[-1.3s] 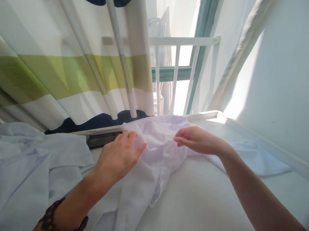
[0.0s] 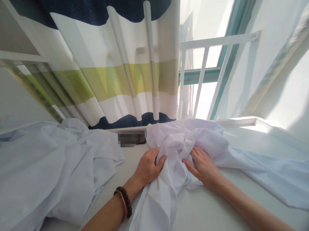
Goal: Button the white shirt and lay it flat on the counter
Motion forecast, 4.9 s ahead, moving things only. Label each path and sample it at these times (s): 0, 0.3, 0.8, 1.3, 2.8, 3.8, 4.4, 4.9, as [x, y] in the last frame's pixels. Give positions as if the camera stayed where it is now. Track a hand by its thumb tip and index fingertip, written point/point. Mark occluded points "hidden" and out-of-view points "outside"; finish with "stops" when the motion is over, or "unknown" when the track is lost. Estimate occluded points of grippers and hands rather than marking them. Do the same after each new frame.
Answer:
white shirt: [176, 154] [175, 154] [175, 156] [177, 155] [186, 156] [182, 156] [181, 157] [183, 160]
left hand: [163, 154]/[163, 151] [120, 149]/[116, 158] [134, 158]/[128, 170] [153, 161]/[153, 166] unknown
right hand: [184, 160]/[184, 149] [184, 160]/[183, 151] [185, 158]/[186, 152] [195, 150]/[194, 151] [205, 166]/[203, 166] [199, 180]/[196, 160] [197, 180]/[198, 183] [216, 146]/[205, 145]

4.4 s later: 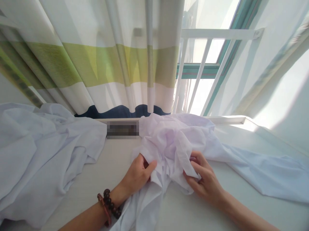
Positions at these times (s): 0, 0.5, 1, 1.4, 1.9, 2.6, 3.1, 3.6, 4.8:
white shirt: [171, 151] [174, 154] [188, 155] [180, 159] [180, 158] [181, 159] [181, 161] [180, 160] [190, 156]
left hand: [158, 160]/[155, 156] [144, 150]/[155, 149] [163, 172]/[158, 152] [161, 193]/[165, 161] [159, 189]/[160, 193] [169, 204]/[172, 193] [157, 175]/[153, 185] [169, 214]/[177, 203] [146, 164]/[157, 146]
right hand: [186, 173]/[186, 176] [206, 141]/[196, 140] [241, 121]/[225, 122] [210, 155]/[204, 154] [198, 226]/[197, 207] [221, 202]/[227, 204] [208, 173]/[197, 176] [213, 177]/[214, 191] unknown

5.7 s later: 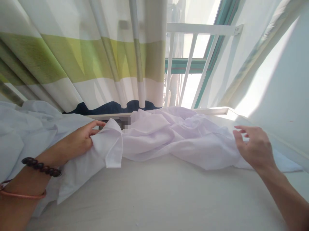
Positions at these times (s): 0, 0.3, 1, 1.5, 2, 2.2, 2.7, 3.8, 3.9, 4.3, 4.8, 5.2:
white shirt: [167, 140] [167, 140] [171, 147] [174, 155] [177, 157] [179, 160] [176, 159] [175, 161] [176, 162] [179, 160] [176, 160] [174, 163]
left hand: [108, 137]/[108, 127] [118, 151]/[125, 134] [123, 141]/[122, 135] [138, 168]/[144, 158] [143, 168]/[136, 176] [144, 170]/[151, 156] [150, 169]/[150, 172] [153, 169]/[153, 173] [153, 171]/[159, 171] [169, 175]/[173, 177] [152, 131]/[152, 131] [145, 156]/[141, 159]
right hand: [236, 132]/[233, 128] [185, 163]/[177, 149] [199, 166]/[193, 163] [199, 166]/[194, 168] [224, 139]/[229, 141] [219, 140]/[217, 135] [184, 191]/[186, 194] [210, 151]/[204, 149] [214, 145]/[212, 140] [214, 147]/[205, 149] [205, 173]/[204, 177] [196, 221]/[195, 209]

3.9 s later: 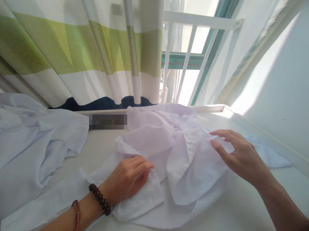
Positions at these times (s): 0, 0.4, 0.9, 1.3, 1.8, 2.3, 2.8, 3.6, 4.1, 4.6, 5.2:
white shirt: [171, 160] [175, 159] [171, 159] [170, 162] [167, 162] [163, 159] [161, 159] [164, 159] [161, 160] [162, 158] [159, 157]
left hand: [147, 171]/[154, 171] [164, 175]/[168, 177] [147, 129]/[146, 129] [139, 155]/[134, 159] [150, 165]/[143, 159] [144, 168]/[133, 180] [147, 176]/[143, 145] [143, 154]/[135, 153] [138, 145]/[137, 147] [155, 163]/[148, 160] [154, 163]/[151, 149]
right hand: [210, 143]/[208, 138] [210, 146]/[201, 147] [201, 172]/[200, 176] [191, 222]/[190, 209] [165, 181]/[163, 181] [156, 167]/[160, 173] [159, 152]/[159, 160] [151, 168]/[154, 164] [161, 146]/[157, 141] [167, 141]/[164, 136] [153, 157]/[154, 158]

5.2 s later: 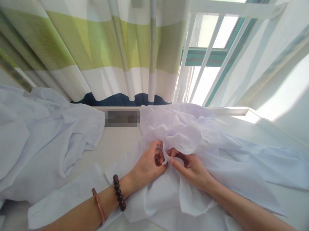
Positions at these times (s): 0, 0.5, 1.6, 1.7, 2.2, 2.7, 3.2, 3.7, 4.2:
left hand: [169, 165]/[166, 149] [169, 166]/[164, 160] [170, 160]/[168, 159] [171, 159]/[168, 160] [172, 159]/[167, 160] [171, 158]/[167, 160] [172, 160]/[169, 163] stops
right hand: [170, 159]/[170, 160] [168, 158]/[167, 153] [172, 156]/[168, 153] [172, 156]/[169, 153] [173, 157]/[171, 156] [178, 152]/[173, 160] [174, 158]/[172, 159] [172, 159]/[173, 161] [173, 158]/[173, 162]

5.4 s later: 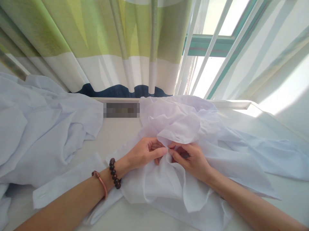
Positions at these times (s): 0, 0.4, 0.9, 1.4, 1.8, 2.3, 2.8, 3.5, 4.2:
left hand: [169, 150]/[170, 153] [167, 151]/[167, 153] [167, 152]/[162, 153] [167, 153]/[163, 155] [167, 155]/[164, 158] [168, 154]/[168, 157] [168, 154]/[168, 156] [169, 157]/[166, 159] [170, 166]/[169, 169]
right hand: [171, 152]/[168, 151] [170, 151]/[169, 152] [169, 152]/[170, 154] [169, 154]/[174, 161] [170, 152]/[176, 162] [171, 152]/[176, 163] [172, 153]/[174, 163] [170, 154]/[172, 164] [183, 138]/[181, 156]

